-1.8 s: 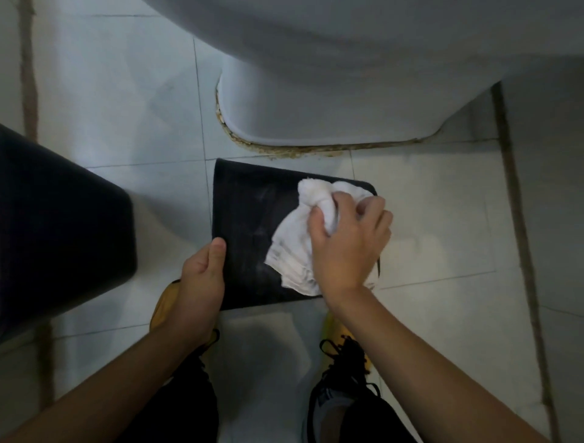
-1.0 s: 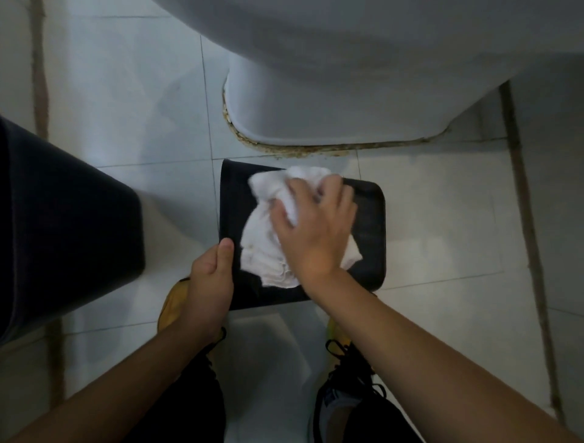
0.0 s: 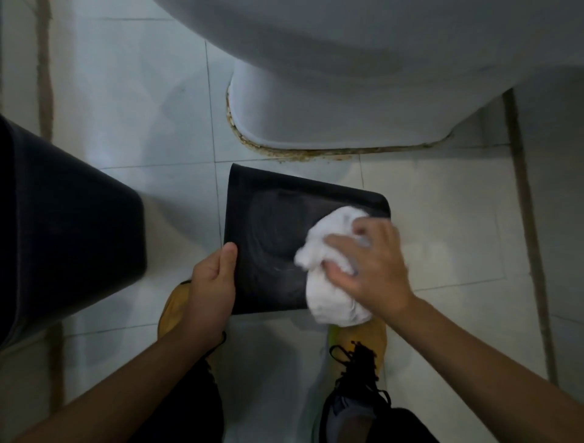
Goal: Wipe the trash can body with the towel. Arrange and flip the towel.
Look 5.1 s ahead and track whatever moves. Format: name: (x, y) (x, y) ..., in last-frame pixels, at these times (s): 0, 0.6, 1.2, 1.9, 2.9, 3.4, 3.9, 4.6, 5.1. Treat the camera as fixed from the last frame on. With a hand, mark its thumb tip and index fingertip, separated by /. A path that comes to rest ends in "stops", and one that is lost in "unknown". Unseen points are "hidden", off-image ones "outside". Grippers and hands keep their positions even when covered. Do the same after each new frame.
white towel: (333, 265) (307, 249) (314, 250) (437, 330) hidden hidden hidden hidden hidden
small black trash can: (297, 239) (311, 242) hidden hidden hidden hidden hidden hidden hidden
left hand: (229, 243)/(244, 268) (231, 244)/(242, 259) (295, 219)/(280, 211) (253, 209)/(233, 186) unknown
right hand: (327, 255)/(328, 236) (317, 233)/(333, 195) (331, 239)/(352, 231) outside/(564, 248) unknown

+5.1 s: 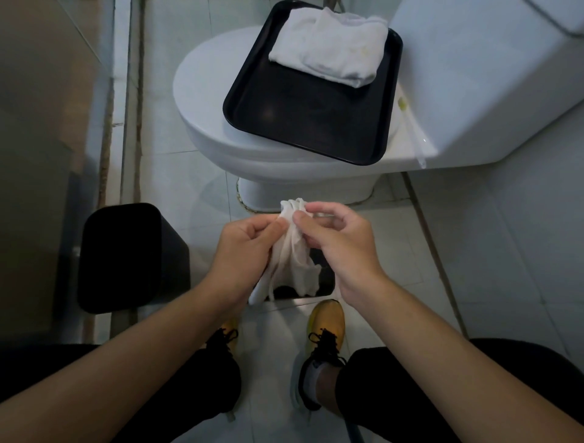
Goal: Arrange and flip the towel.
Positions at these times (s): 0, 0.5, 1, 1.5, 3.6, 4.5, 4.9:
white towel: (288, 254) (297, 251) (298, 243) (285, 243) (207, 205) (410, 236) (392, 236)
left hand: (280, 222)/(296, 223) (288, 226)/(303, 229) (231, 217)/(246, 229) (205, 220)/(185, 230) outside (311, 307)/(322, 316) (258, 238)/(269, 247)
right hand: (297, 215)/(305, 206) (314, 225)/(305, 210) (356, 230)/(340, 215) (354, 234)/(347, 207) (384, 236)/(363, 254) outside/(554, 102) (563, 94)/(474, 102)

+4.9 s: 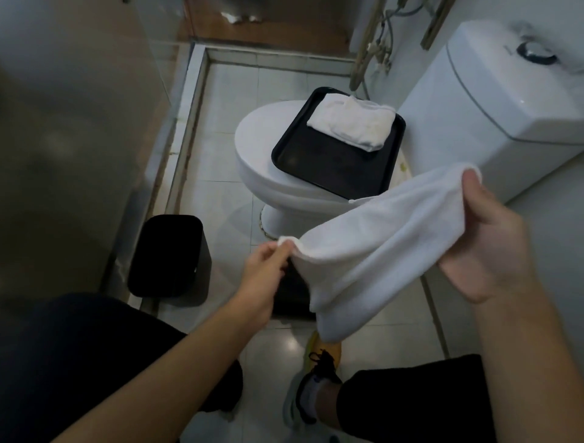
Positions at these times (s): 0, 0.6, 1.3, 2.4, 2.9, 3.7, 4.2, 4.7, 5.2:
white towel: (379, 245) (353, 224) (355, 223) (328, 207) (327, 236) (328, 235) (332, 265) (355, 241) (362, 210)
left hand: (290, 242)/(296, 250) (253, 136)/(233, 146) (248, 183)/(236, 175) (234, 137)/(229, 137) (246, 179)/(241, 165) (297, 196)/(285, 215) (336, 203)/(343, 230) (336, 271)/(350, 215) (369, 167)/(388, 168)
right hand: (461, 175)/(423, 173) (479, 172)/(485, 179) (462, 177)/(466, 183) (455, 179)/(454, 178) (449, 211)/(436, 187) (384, 198)/(381, 199) (337, 226)/(338, 216) (389, 197)/(374, 192) (453, 186)/(382, 187)

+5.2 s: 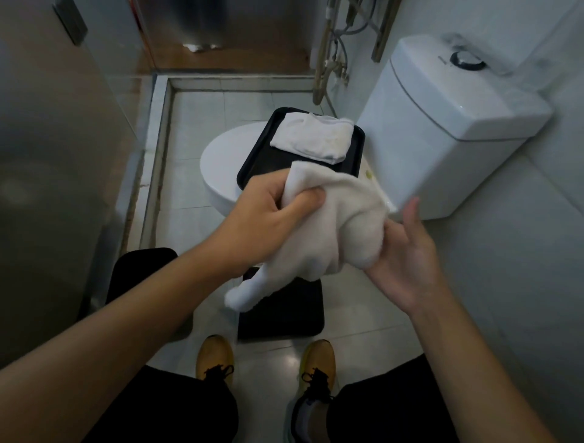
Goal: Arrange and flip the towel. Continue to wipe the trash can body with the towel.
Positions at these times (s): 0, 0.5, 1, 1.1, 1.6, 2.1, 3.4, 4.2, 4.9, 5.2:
white towel: (319, 228) (291, 250) (307, 254) (306, 261) (306, 261) (290, 301) (240, 285) (301, 286) (286, 286) (299, 281)
small black trash can: (281, 306) (281, 306) (281, 306) (281, 306) (281, 306) (281, 306) (269, 279) stops
left hand: (317, 189)/(333, 188) (231, 174)/(268, 195) (264, 246)/(260, 247) (265, 243)/(250, 224) (275, 243)/(267, 240) (273, 270)/(274, 277) (241, 297)/(246, 298) (244, 287)/(248, 299) stops
right hand: (401, 196)/(339, 203) (322, 234)/(308, 227) (329, 260)/(334, 227) (333, 248)/(356, 222) (336, 244)/(346, 250) (294, 305)/(295, 295) (240, 287)/(235, 276) (299, 266)/(303, 263) (282, 266)/(284, 265) (291, 259)/(299, 261)

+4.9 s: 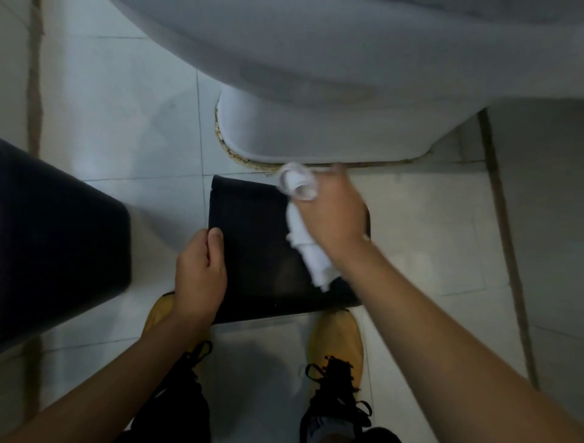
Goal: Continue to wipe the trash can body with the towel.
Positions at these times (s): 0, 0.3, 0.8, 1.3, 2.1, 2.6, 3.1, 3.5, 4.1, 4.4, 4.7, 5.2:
white towel: (306, 228) (329, 217) (234, 224) (267, 219) (250, 270) (244, 287) (297, 276) (318, 321) (291, 262) (259, 225) (238, 322) (250, 235)
small black trash can: (283, 248) (284, 253) (287, 250) (285, 252) (283, 248) (277, 251) (271, 254) (269, 259) (237, 255) (239, 258) (247, 255) (260, 264)
left hand: (215, 228)/(222, 254) (210, 231)/(221, 255) (202, 235)/(213, 257) (208, 229)/(220, 253) (211, 243)/(220, 257) (209, 239)/(218, 257) (208, 229)/(224, 249) (210, 229)/(224, 252) (201, 216)/(226, 222) (201, 199)/(227, 210) stops
right hand: (300, 188)/(305, 184) (320, 172)/(333, 176) (215, 191)/(221, 168) (257, 190)/(262, 168) (248, 271)/(238, 249) (248, 299)/(232, 263) (297, 277)/(295, 249) (324, 295)/(303, 288) (275, 229)/(283, 201) (246, 185)/(244, 182) (228, 306)/(216, 293) (228, 194)/(234, 192)

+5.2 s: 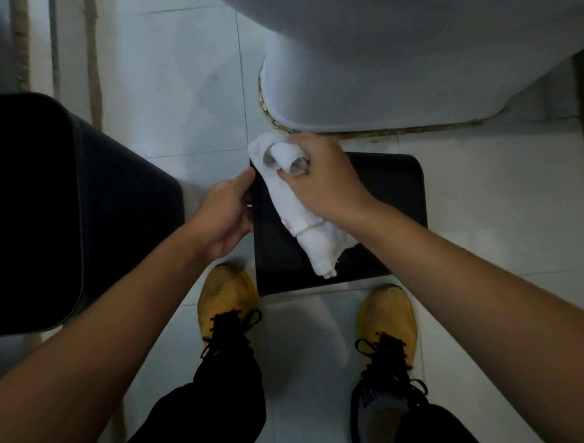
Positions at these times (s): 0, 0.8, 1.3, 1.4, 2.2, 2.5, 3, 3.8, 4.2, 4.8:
white towel: (301, 206) (346, 314) (389, 268) (400, 256) (347, 220) (303, 254) (367, 255) (398, 237) (382, 219) (363, 237)
small black trash can: (338, 221) (340, 216) (359, 201) (342, 220) (355, 231) (360, 221) (352, 231) (348, 228) (341, 229) (351, 229)
left hand: (254, 168)/(275, 179) (273, 139)/(282, 154) (278, 200)/(301, 197) (265, 186)/(293, 197) (265, 188)/(293, 203) (264, 204)/(282, 207) (259, 185)/(282, 216) (253, 184)/(278, 206) (253, 184)/(276, 208) (253, 192)/(267, 223)
right hand: (279, 162)/(284, 161) (327, 289)/(324, 296) unknown

